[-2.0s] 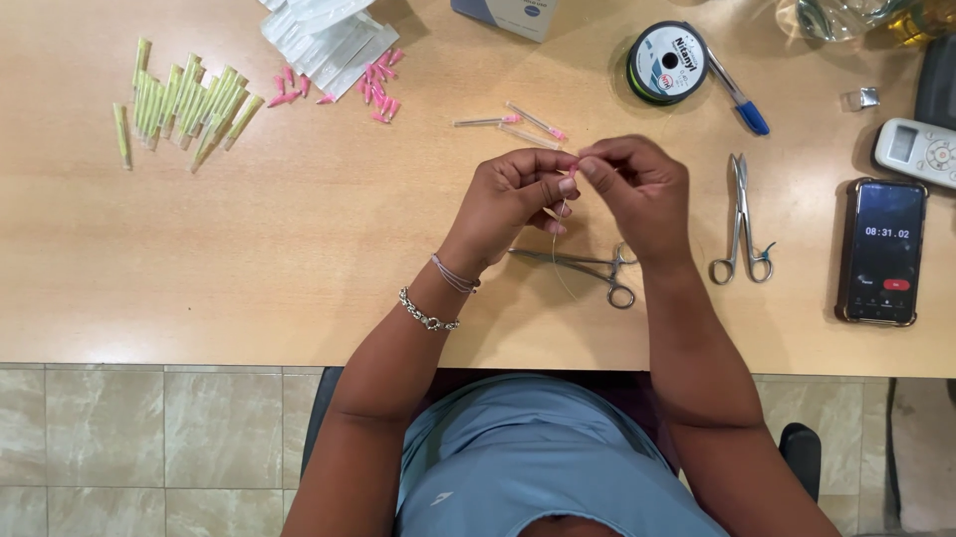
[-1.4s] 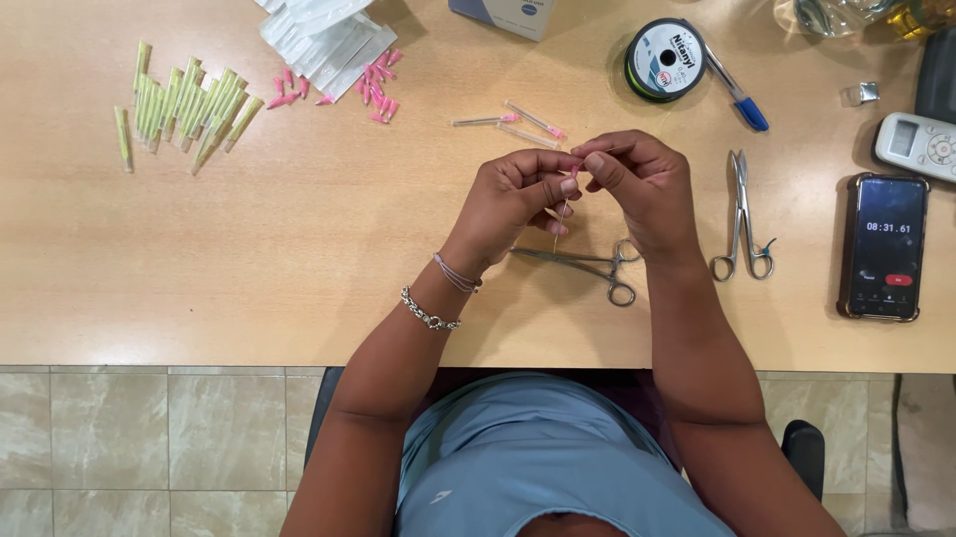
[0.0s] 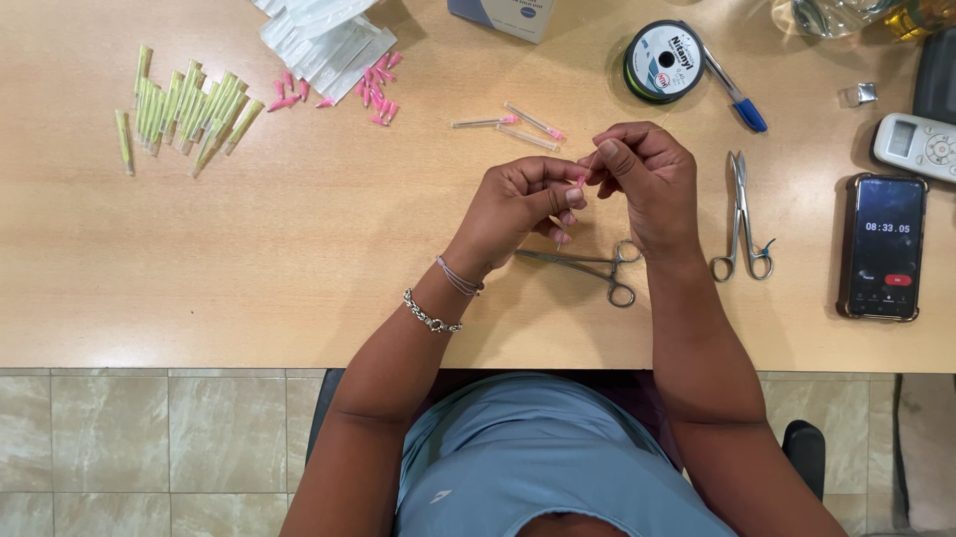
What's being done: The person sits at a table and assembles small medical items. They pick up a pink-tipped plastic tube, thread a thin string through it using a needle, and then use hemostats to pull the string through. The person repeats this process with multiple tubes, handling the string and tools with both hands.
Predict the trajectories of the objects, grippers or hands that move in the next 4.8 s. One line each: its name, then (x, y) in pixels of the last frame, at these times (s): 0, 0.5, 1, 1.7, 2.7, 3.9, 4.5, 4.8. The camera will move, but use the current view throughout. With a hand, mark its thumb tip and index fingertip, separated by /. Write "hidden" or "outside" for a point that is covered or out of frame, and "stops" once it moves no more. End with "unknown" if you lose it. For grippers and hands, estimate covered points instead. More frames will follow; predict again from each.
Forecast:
curved steel hemostat: (580, 263) (580, 263) (580, 263) (581, 276) (554, 225) (541, 166) stops
thin steel needle: (566, 219) (535, 178) (498, 130) (529, 139) (518, 108) (547, 111) stops
pink plastic needle hub: (578, 183) (519, 150) (452, 111) (484, 122) (471, 117) (509, 115) (505, 121) (509, 124)
thin yellow nylon string: (587, 161) (507, 120) (411, 70) (440, 61) (407, 91) (411, 80) (411, 97) (410, 99)
left hand: (577, 189)/(580, 172) (248, 108)/(244, 89) (454, 114)/(448, 102) (488, 120)/(482, 110) (476, 115)/(469, 110) (509, 120)/(498, 113) (507, 121)/(509, 117) (511, 124)/(512, 124)
right hand: (606, 140)/(603, 133) (656, 265)/(648, 245) (671, 283)/(654, 243) (621, 301)/(614, 265) (538, 295)/(566, 252) (518, 233)/(535, 223) stops

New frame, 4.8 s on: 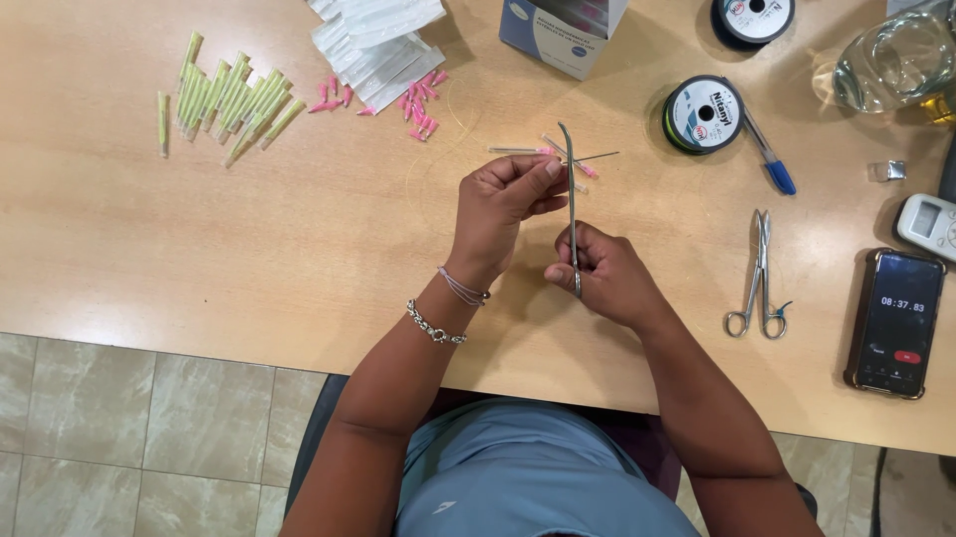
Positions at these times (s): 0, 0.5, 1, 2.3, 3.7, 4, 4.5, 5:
curved steel hemostat: (572, 209) (576, 215) (577, 214) (571, 220) (601, 257) (571, 297) stops
thin steel needle: (590, 158) (595, 163) (593, 163) (579, 171) (556, 125) (570, 143) (604, 200) (629, 187)
pink plastic needle hub: (551, 164) hidden hidden (552, 176) (528, 143) (541, 159) (576, 189) (589, 196)
thin yellow nylon string: (457, 127) (463, 121) (463, 122) hidden (441, 189) (446, 171) (470, 172) (494, 173)
left hand: (554, 164)/(554, 163) (560, 169)/(560, 169) (561, 170)/(561, 170) (549, 165)/(562, 178) (516, 144)/(532, 145) (525, 154)/(542, 154) (561, 177)/(575, 186) (582, 188)/(582, 201)
right hand: (545, 268)/(562, 262) (551, 290)/(568, 269) (548, 273)/(568, 272) (552, 275)/(566, 288) (570, 335)/(602, 281) (605, 347)/(608, 290) (591, 212)/(603, 187) (603, 190)/(606, 188)

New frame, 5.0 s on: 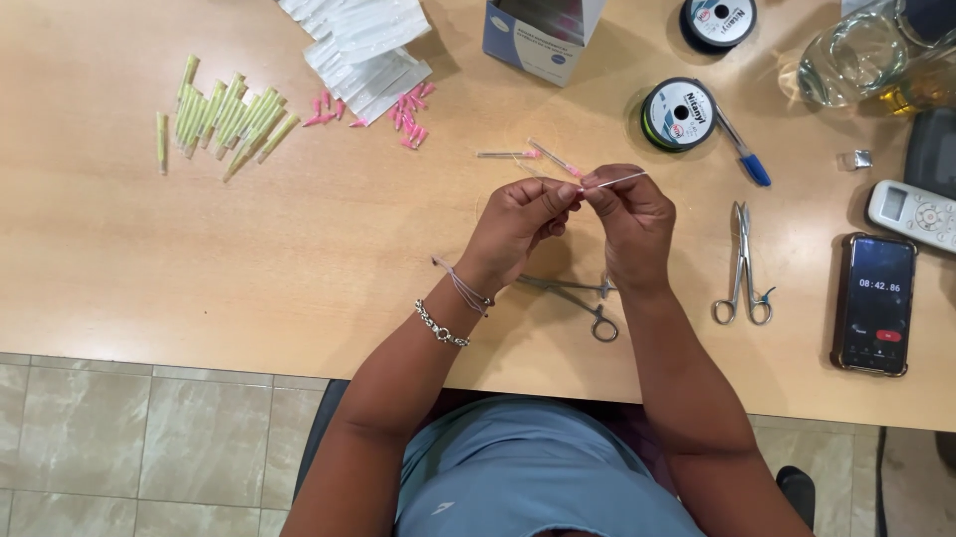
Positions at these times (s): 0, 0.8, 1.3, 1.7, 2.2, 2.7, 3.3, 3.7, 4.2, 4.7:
thin steel needle: (615, 180) (746, 147) (819, 142) (862, 149) (925, 159) (920, 158) (938, 170) hidden hidden hidden
pink plastic needle hub: (578, 191) hidden hidden (726, 156) (734, 150) (686, 121) (618, 79) (375, 86) (58, 135) hidden
thin yellow nylon string: (487, 173) hidden hidden hidden (801, 156) hidden hidden hidden (767, 302) (693, 382)
left hand: (571, 183)/(572, 196) (358, 142)/(367, 139) (28, 211)/(19, 201) (586, 200)/(572, 174) (699, 113)/(698, 119) (726, 138)/(716, 146) (607, 87)/(615, 72) (391, 96)/(380, 94) (80, 137)/(66, 143) (418, 101)/(428, 107)
right hand: (591, 185)/(594, 183) (790, 138)/(801, 152) (778, 140)/(797, 146) (789, 138)/(792, 153) (887, 156)/(888, 164) (878, 154)/(882, 162) (902, 161)/(902, 176) (852, 144)/(885, 147) (828, 150)/(842, 161) (643, 163)/(646, 161)

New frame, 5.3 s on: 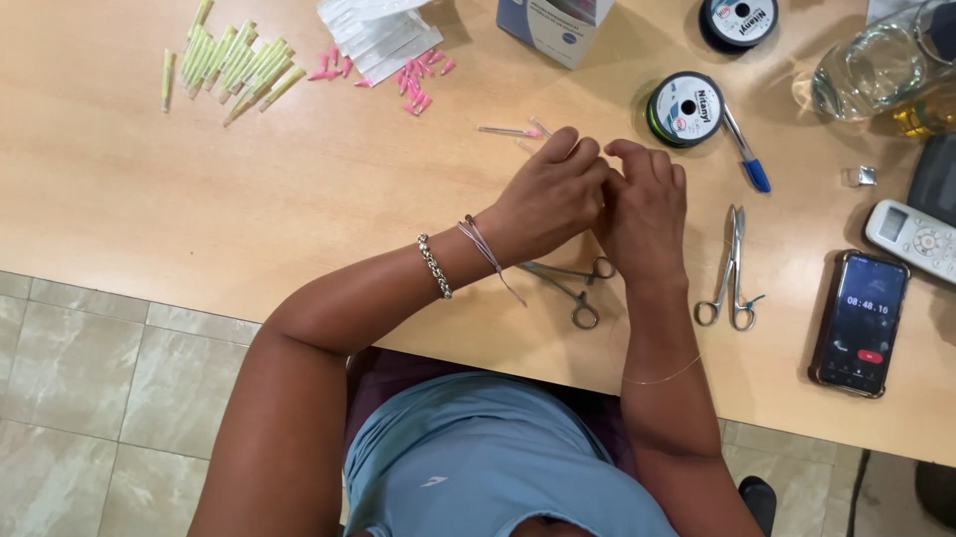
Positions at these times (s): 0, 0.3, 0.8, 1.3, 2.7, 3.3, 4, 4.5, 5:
thin steel needle: hidden hidden (513, 111) (542, 145) (551, 210) (547, 209) (544, 206) (543, 202) (545, 178)
thin yellow nylon string: (663, 379) (668, 379) (520, 78) (576, 121) (610, 138) (608, 137) (608, 123) (595, 132) (582, 141)
left hand: (596, 184)/(589, 190) (574, 179)/(570, 184) (517, 120)/(516, 115) (537, 160)/(543, 153) (557, 211)/(559, 203) (554, 212)/(555, 201) (553, 211)/(553, 200) (551, 204)/(549, 196) (545, 191)/(545, 183)
right hand: (595, 179)/(607, 187) (582, 182)/(598, 180) (739, 28)/(706, 23) (632, 147)/(621, 144) (570, 182)/(568, 183) (568, 180)/(564, 176) (568, 177)/(566, 182) (566, 174)/(563, 176) (582, 316)/(586, 272)

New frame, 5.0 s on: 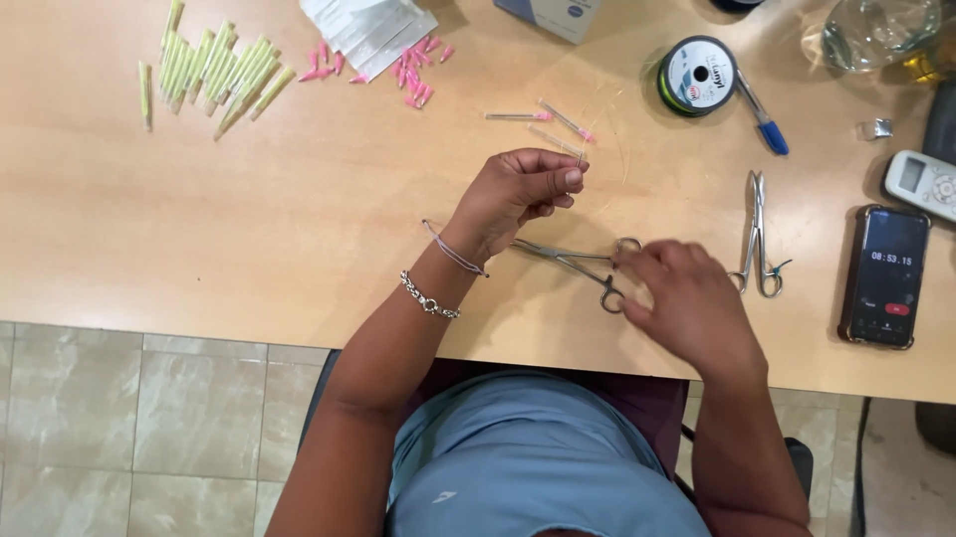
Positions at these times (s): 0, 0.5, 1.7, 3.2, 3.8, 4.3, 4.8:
curved steel hemostat: (577, 264) (581, 273) (621, 256) (615, 243) (614, 240) (606, 247) (610, 233)
thin steel needle: (580, 161) (578, 160) (603, 196) (608, 213) (606, 212) (591, 178) (604, 206)
left hand: (583, 176)/(578, 167) (579, 174)/(576, 160) (607, 205)/(603, 185) (608, 219)/(612, 202) (602, 216)/(608, 201) (589, 185)/(593, 175) (602, 208)/(606, 198)
right hand: (623, 299)/(622, 254) (609, 330)/(610, 272) (617, 342)/(573, 296) (656, 305)/(590, 305) (620, 292)/(599, 310) (639, 306)/(565, 300) (669, 289)/(573, 295)

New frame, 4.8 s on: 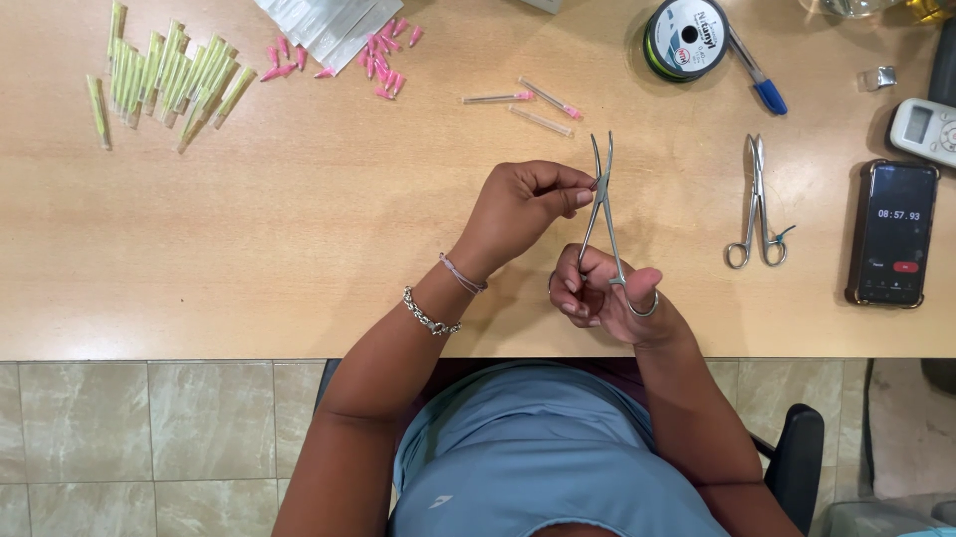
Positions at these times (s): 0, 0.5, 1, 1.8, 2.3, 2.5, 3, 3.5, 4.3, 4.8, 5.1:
curved steel hemostat: (600, 221) (597, 225) (600, 222) (595, 222) (592, 221) (591, 218) (609, 251) (586, 197) stops
thin steel needle: (593, 191) (583, 192) (585, 186) (586, 191) (583, 188) (579, 184) (570, 174) (533, 143) (543, 149) stops
left hand: (591, 193)/(594, 181) (584, 197)/(585, 183) (582, 197)/(587, 182) (584, 197)/(589, 183) (580, 191)/(586, 180) (577, 188)/(584, 175) (571, 181)/(576, 153) (529, 157)/(536, 133) (537, 158)/(542, 144) stops
right hand: (667, 276)/(568, 285) (652, 267)/(582, 292) (645, 270)/(590, 295) (653, 270)/(564, 288) (636, 265)/(575, 289) (619, 264)/(579, 291) (607, 327)/(594, 310) (594, 267)/(604, 253) (606, 263)/(618, 256) (601, 267)/(616, 258) (598, 268)/(615, 259)

